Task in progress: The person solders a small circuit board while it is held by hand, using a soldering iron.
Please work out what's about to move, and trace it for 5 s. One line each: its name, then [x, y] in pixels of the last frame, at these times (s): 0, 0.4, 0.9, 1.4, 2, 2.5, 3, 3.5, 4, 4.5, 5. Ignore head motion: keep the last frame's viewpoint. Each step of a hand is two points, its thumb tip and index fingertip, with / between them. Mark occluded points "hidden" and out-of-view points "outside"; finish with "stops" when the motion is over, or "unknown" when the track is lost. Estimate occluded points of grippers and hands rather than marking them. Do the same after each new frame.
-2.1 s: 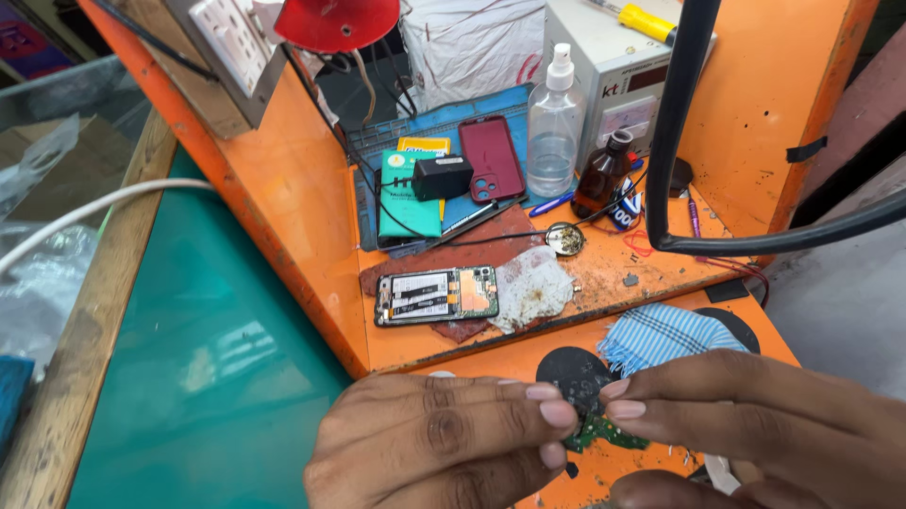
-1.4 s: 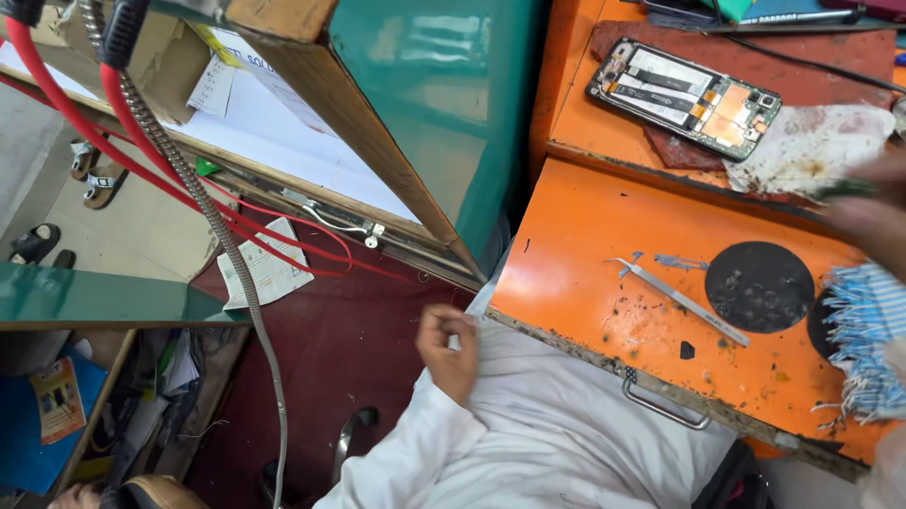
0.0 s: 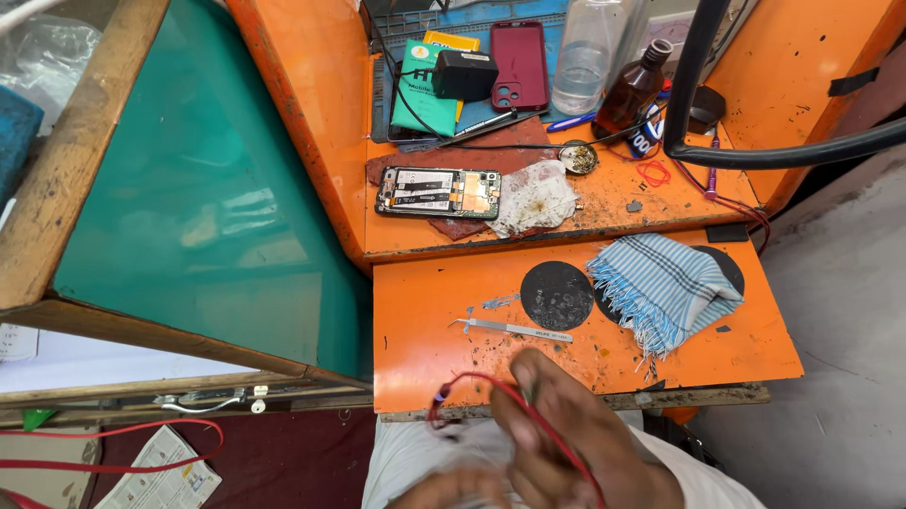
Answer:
small green circuit board: [459, 356] [490, 306] [533, 239] [487, 198] [500, 199] [496, 201] [498, 206] stops
red multi-head charging cable: [531, 411] [447, 388] [428, 319] [444, 324] [446, 298] [438, 293] [437, 293] [412, 307] [435, 295] [433, 293] [432, 288]
left hand: [491, 489]/[517, 450] [388, 313]/[438, 297] [431, 294]/[470, 292] [467, 203]/[492, 216] [482, 220]/[486, 208] [478, 222]/[482, 209] stops

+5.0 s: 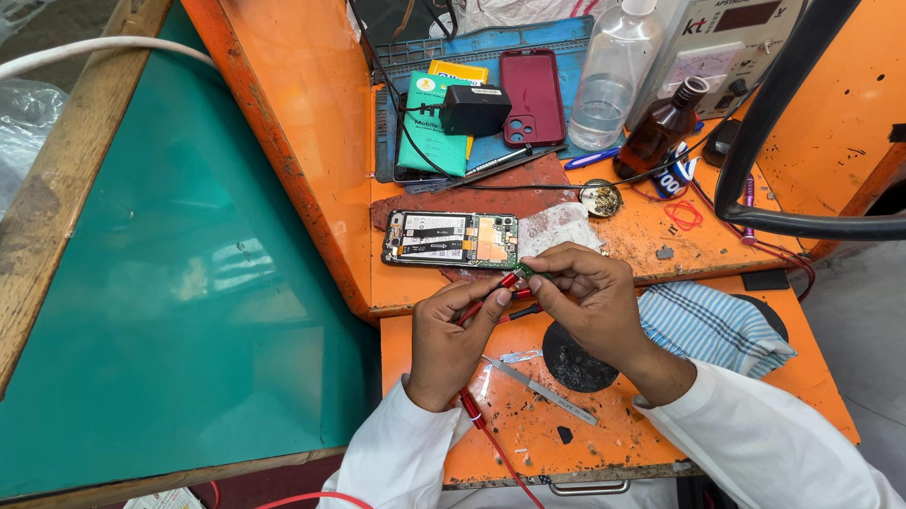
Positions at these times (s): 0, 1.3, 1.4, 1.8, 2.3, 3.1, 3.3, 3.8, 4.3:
small green circuit board: [522, 273] [528, 277] [529, 274] [561, 244] [560, 267] hidden hidden hidden [659, 401]
red multi-head charging cable: [471, 409] [468, 405] [469, 403] [480, 411] [541, 267] stops
left hand: [506, 298]/[509, 280] [510, 303]/[509, 282] [513, 301]/[512, 280] [520, 309]/[515, 288] [533, 291]/[528, 264] [597, 371]/[545, 354] [574, 361]/[540, 340] [563, 388]/[552, 364] [557, 386]/[541, 356]
right hand: [536, 284]/[526, 263] [539, 282]/[534, 269] [540, 279]/[534, 268] [573, 251]/[565, 237] [593, 287]/[596, 251] [735, 446]/[701, 425] [764, 443]/[714, 447] [706, 432]/[674, 384] [737, 413]/[691, 356]

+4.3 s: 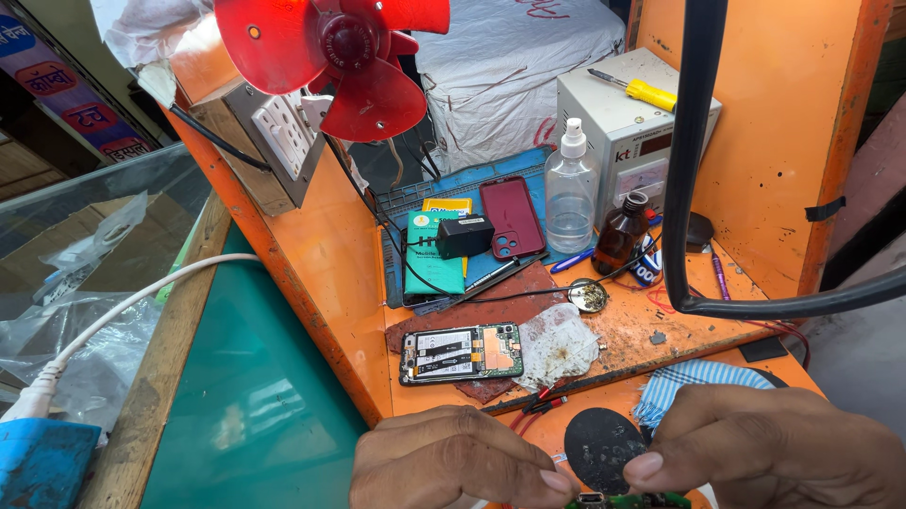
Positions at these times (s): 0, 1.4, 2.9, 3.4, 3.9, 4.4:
small green circuit board: [630, 500] hidden [612, 500] [614, 498] [599, 414] [571, 388]
left hand: [546, 500]/[530, 479] outside/[556, 488] [550, 508]/[548, 488] outside/[531, 489] [569, 449]/[530, 385] [562, 406]/[507, 375]
right hand: [704, 501]/[658, 456] outside/[654, 488] outside/[661, 458] outside/[652, 468] [630, 489]/[606, 433] [601, 426]/[603, 403]

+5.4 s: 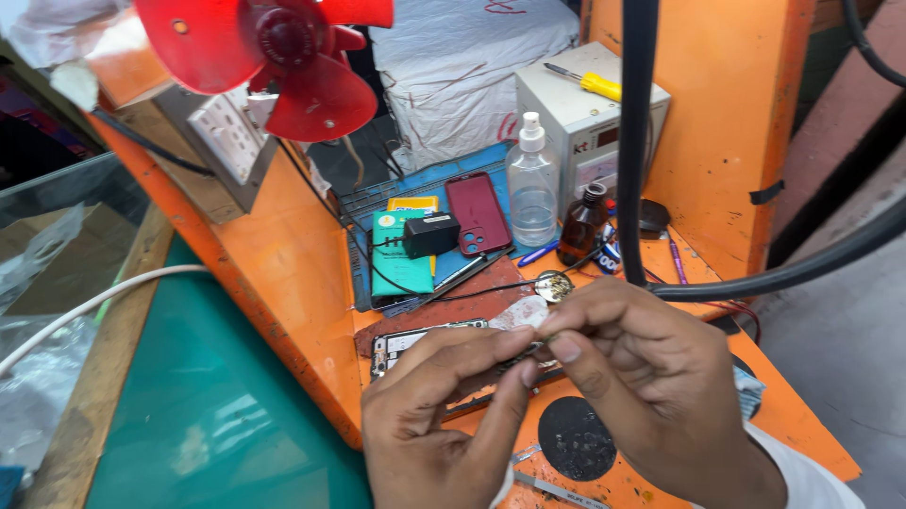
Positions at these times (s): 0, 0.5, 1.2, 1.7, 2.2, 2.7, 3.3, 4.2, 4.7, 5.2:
small green circuit board: [524, 353] [468, 317] [438, 317] [436, 323] [508, 305] [525, 340] stops
yellow-handled soldering iron: [599, 85] [599, 85] [621, 95] [570, 167] [546, 295] [605, 301] [607, 313] [601, 301] stops
left hand: [530, 372]/[525, 335] [474, 330]/[465, 310] [452, 327]/[440, 304] [450, 330]/[434, 307] [518, 311]/[512, 294] [532, 347]/[527, 335] stops
right hand: [570, 347]/[557, 329] [531, 178]/[541, 138] [626, 109]/[649, 91] [609, 169]/[598, 157] [613, 289]/[568, 286] [604, 315]/[627, 308] [589, 312]/[591, 300] [586, 295]/[598, 290] [581, 304]/[591, 295] [589, 314]/[601, 293]

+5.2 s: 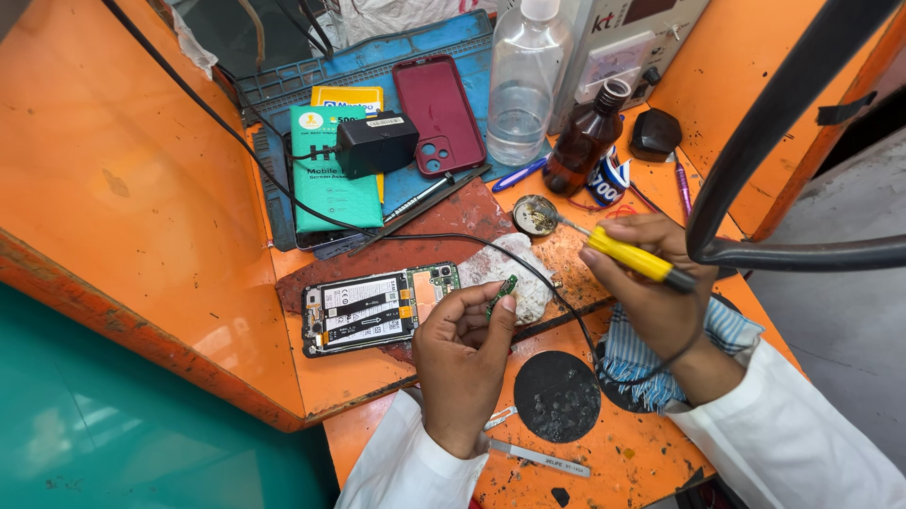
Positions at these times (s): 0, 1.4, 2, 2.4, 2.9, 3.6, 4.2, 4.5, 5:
yellow-handled soldering iron: [623, 253] [642, 314] [645, 317] stops
right hand: [590, 259]/[610, 232] [608, 321]/[623, 292] [611, 324]/[625, 295] stops

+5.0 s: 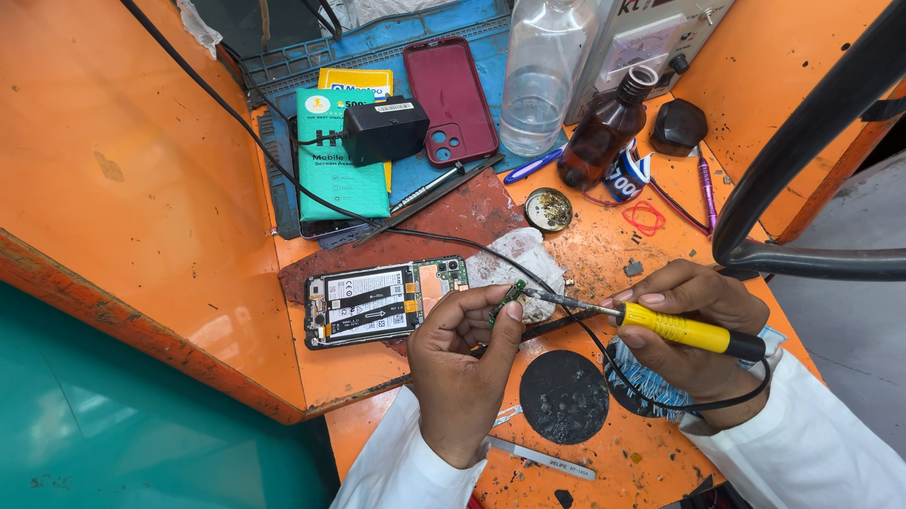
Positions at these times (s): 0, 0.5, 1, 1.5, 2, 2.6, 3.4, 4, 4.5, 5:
small green circuit board: [508, 298] [508, 298] [544, 317] [543, 320] [548, 319] [491, 299] [496, 309] stops
yellow-handled soldering iron: [667, 325] [676, 327] [661, 291] [623, 307] [623, 310] [680, 316] [648, 317] [649, 319] [648, 328] [641, 339]
left hand: [516, 309]/[510, 294] [517, 310]/[510, 294] [549, 328]/[545, 307] [547, 331]/[541, 308] [551, 332]/[539, 295] [493, 303]/[489, 284] [500, 311]/[497, 296] stops
right hand: [626, 331]/[644, 300] [636, 331]/[658, 301] [633, 306]/[640, 276] [583, 330]/[595, 296] [598, 322]/[602, 295] [698, 345]/[658, 292] [653, 333]/[627, 301] [655, 336]/[628, 304] [649, 346]/[629, 310] [639, 356]/[618, 322]

